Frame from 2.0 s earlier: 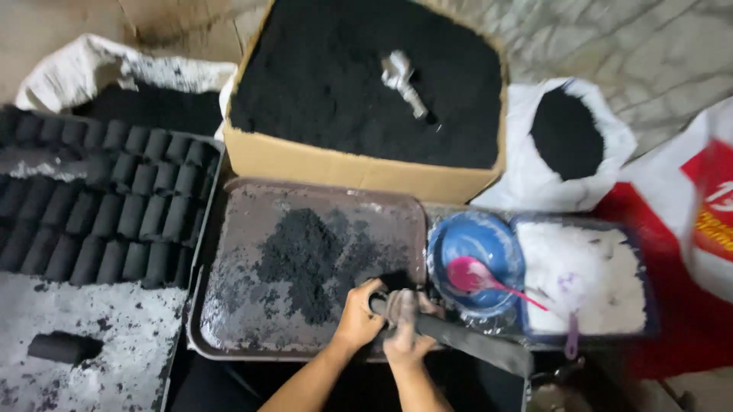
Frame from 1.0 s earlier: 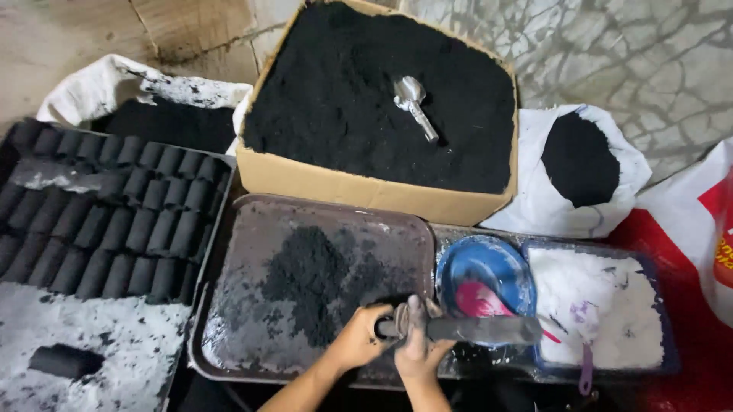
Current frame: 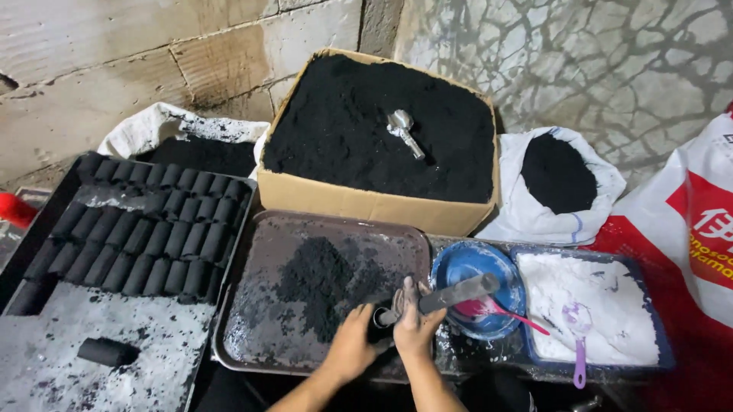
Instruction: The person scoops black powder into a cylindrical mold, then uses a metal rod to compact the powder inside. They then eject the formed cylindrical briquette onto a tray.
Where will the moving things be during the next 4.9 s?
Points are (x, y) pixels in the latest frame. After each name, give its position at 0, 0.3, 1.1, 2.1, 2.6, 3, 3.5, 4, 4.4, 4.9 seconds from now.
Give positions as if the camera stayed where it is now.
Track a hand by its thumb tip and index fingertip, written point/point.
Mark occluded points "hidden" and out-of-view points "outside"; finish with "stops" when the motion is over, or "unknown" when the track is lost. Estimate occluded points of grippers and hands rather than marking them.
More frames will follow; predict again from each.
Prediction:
long dark metal rod: (438, 301) (439, 311) (403, 320) (438, 292) (433, 306) (445, 312) (446, 308) (438, 332) (448, 352) (434, 299)
left hand: (389, 342)/(379, 307) (391, 318)/(380, 323) (390, 310)/(385, 327) (391, 323)/(392, 317) (388, 325)/(379, 323) (386, 329)/(381, 325) (389, 316)/(381, 314) (389, 310)/(379, 314) (383, 317)/(379, 318) (388, 311)/(377, 316)
right hand: (412, 289)/(409, 283) (405, 290)/(413, 303) (373, 301)/(383, 302) (396, 286)/(408, 293) (399, 286)/(402, 310) (410, 288)/(408, 317) (407, 285)/(413, 298) (401, 305)/(405, 306) (416, 314)/(414, 328) (392, 279)/(402, 300)

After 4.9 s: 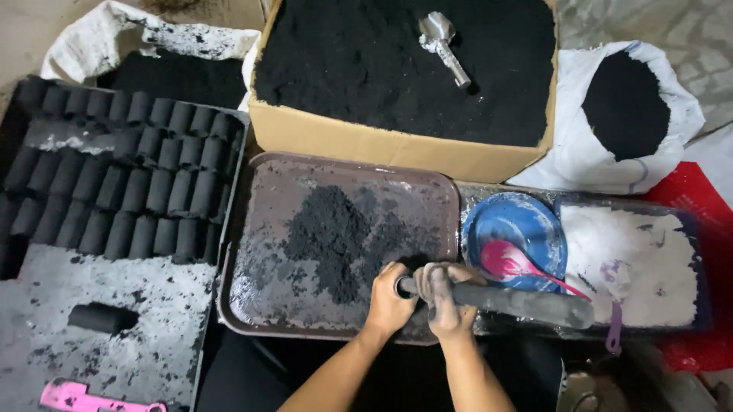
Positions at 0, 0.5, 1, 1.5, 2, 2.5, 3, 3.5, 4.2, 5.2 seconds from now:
long dark metal rod: (490, 299) (502, 318) (560, 372) (535, 365) (503, 288) (476, 345) (528, 341) (521, 288) (477, 296) (507, 308)
right hand: (434, 270)/(445, 294) (446, 283)/(450, 295) (504, 325)/(497, 342) (474, 314)/(472, 333) (442, 269)/(447, 288) (439, 302)/(445, 305) (495, 302)/(481, 315) (462, 266)/(457, 281) (419, 270)/(426, 264) (450, 263)/(457, 273)

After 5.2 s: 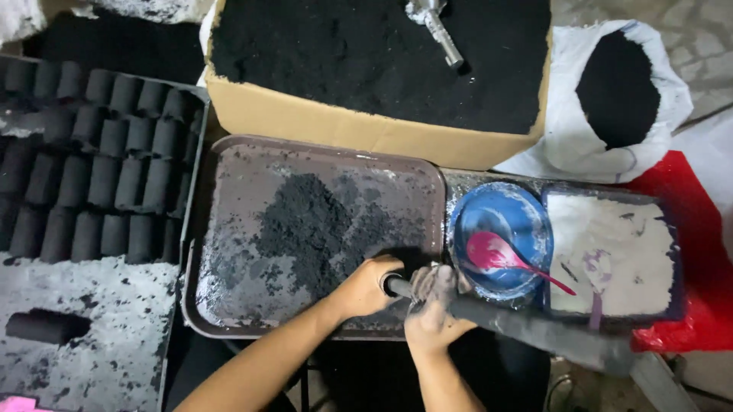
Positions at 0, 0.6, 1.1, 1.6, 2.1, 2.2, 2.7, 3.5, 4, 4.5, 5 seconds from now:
long dark metal rod: (502, 322) (495, 305) (497, 288) (449, 354) (508, 364) (492, 356) (499, 303) (503, 302) (479, 349) (499, 287) (486, 282)
left hand: (398, 287)/(390, 286) (405, 292)/(401, 286) (410, 295)/(402, 292) (407, 282)/(394, 283) (401, 286)/(395, 286) (401, 285)/(393, 286) (405, 278)/(397, 281) (408, 289)/(403, 283) stops
right hand: (441, 271)/(448, 282) (450, 262)/(434, 298) (426, 265)/(435, 271) (414, 293)/(410, 295) (455, 298)/(445, 332) (446, 299)/(432, 322) (434, 271)/(437, 271) (442, 267)/(430, 300) (418, 302)/(419, 312) (429, 270)/(438, 266) (424, 263)/(429, 260)

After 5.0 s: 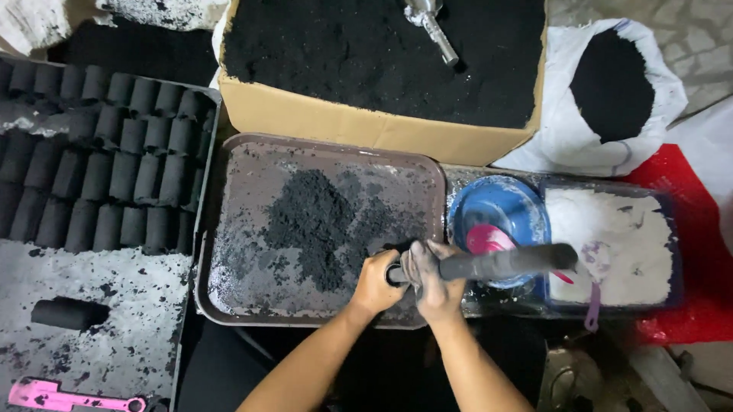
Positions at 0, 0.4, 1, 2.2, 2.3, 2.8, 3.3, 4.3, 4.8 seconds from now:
long dark metal rod: (479, 265) (472, 302) (435, 237) (465, 361) (469, 333) (486, 315) (506, 344) (501, 302) (517, 265)
right hand: (421, 249)/(425, 245) (419, 266)/(421, 286) (382, 243)/(403, 268) (411, 291)/(415, 306) (416, 275)/(417, 286) (432, 260)/(433, 260) (453, 287)/(444, 301) (448, 257)/(437, 286) (465, 243)/(461, 269)

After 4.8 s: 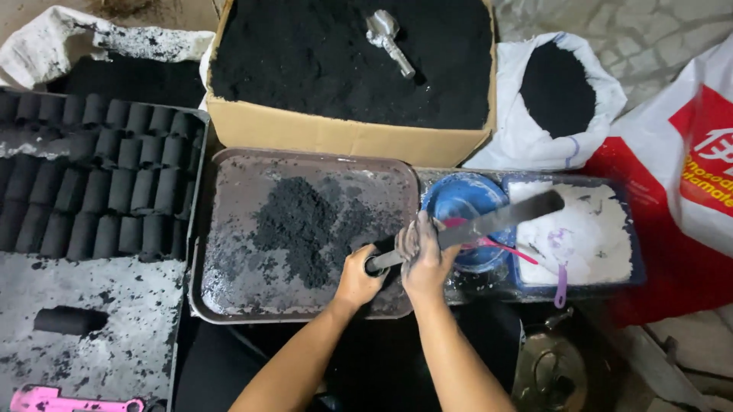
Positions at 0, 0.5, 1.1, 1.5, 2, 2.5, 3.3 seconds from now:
long dark metal rod: (464, 232) (433, 253) (417, 266) (437, 256) (401, 293) (533, 275) (418, 280)
cylindrical metal mold: (373, 267) (372, 266) (371, 265) (371, 265) (368, 257) (380, 264) (291, 258)
left hand: (386, 266)/(382, 262) (386, 267)/(378, 263) (387, 262)/(376, 264) (381, 265)/(376, 264) (379, 250)/(378, 260) (392, 268)/(384, 261) (284, 229)/(286, 241)
right hand: (420, 218)/(418, 240) (386, 227)/(384, 243) (379, 241)/(381, 241) (386, 238)/(389, 238) (377, 251)/(380, 250) (465, 240)/(472, 236) (389, 261)/(391, 275)

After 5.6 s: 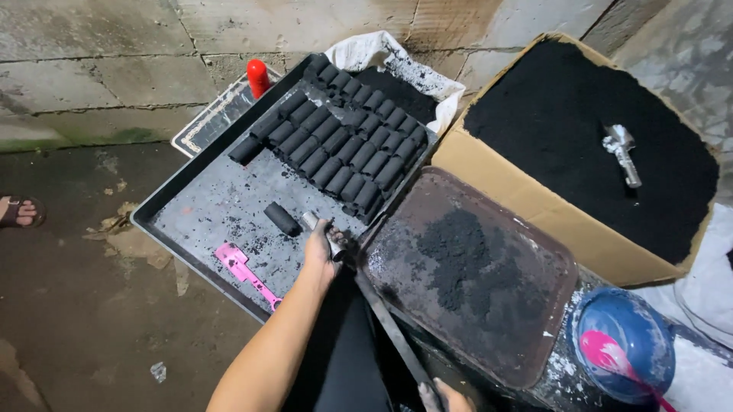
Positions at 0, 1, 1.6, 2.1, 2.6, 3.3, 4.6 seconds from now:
long dark metal rod: (395, 334) (382, 308) (381, 307) (379, 308) (379, 306) (374, 298) (368, 290)
right hand: (422, 380)/(434, 383) (405, 349)/(421, 343) (399, 341)/(420, 345) (398, 346)/(412, 344) (392, 337)/(401, 343) (383, 313)/(385, 333) (378, 301)/(384, 312)

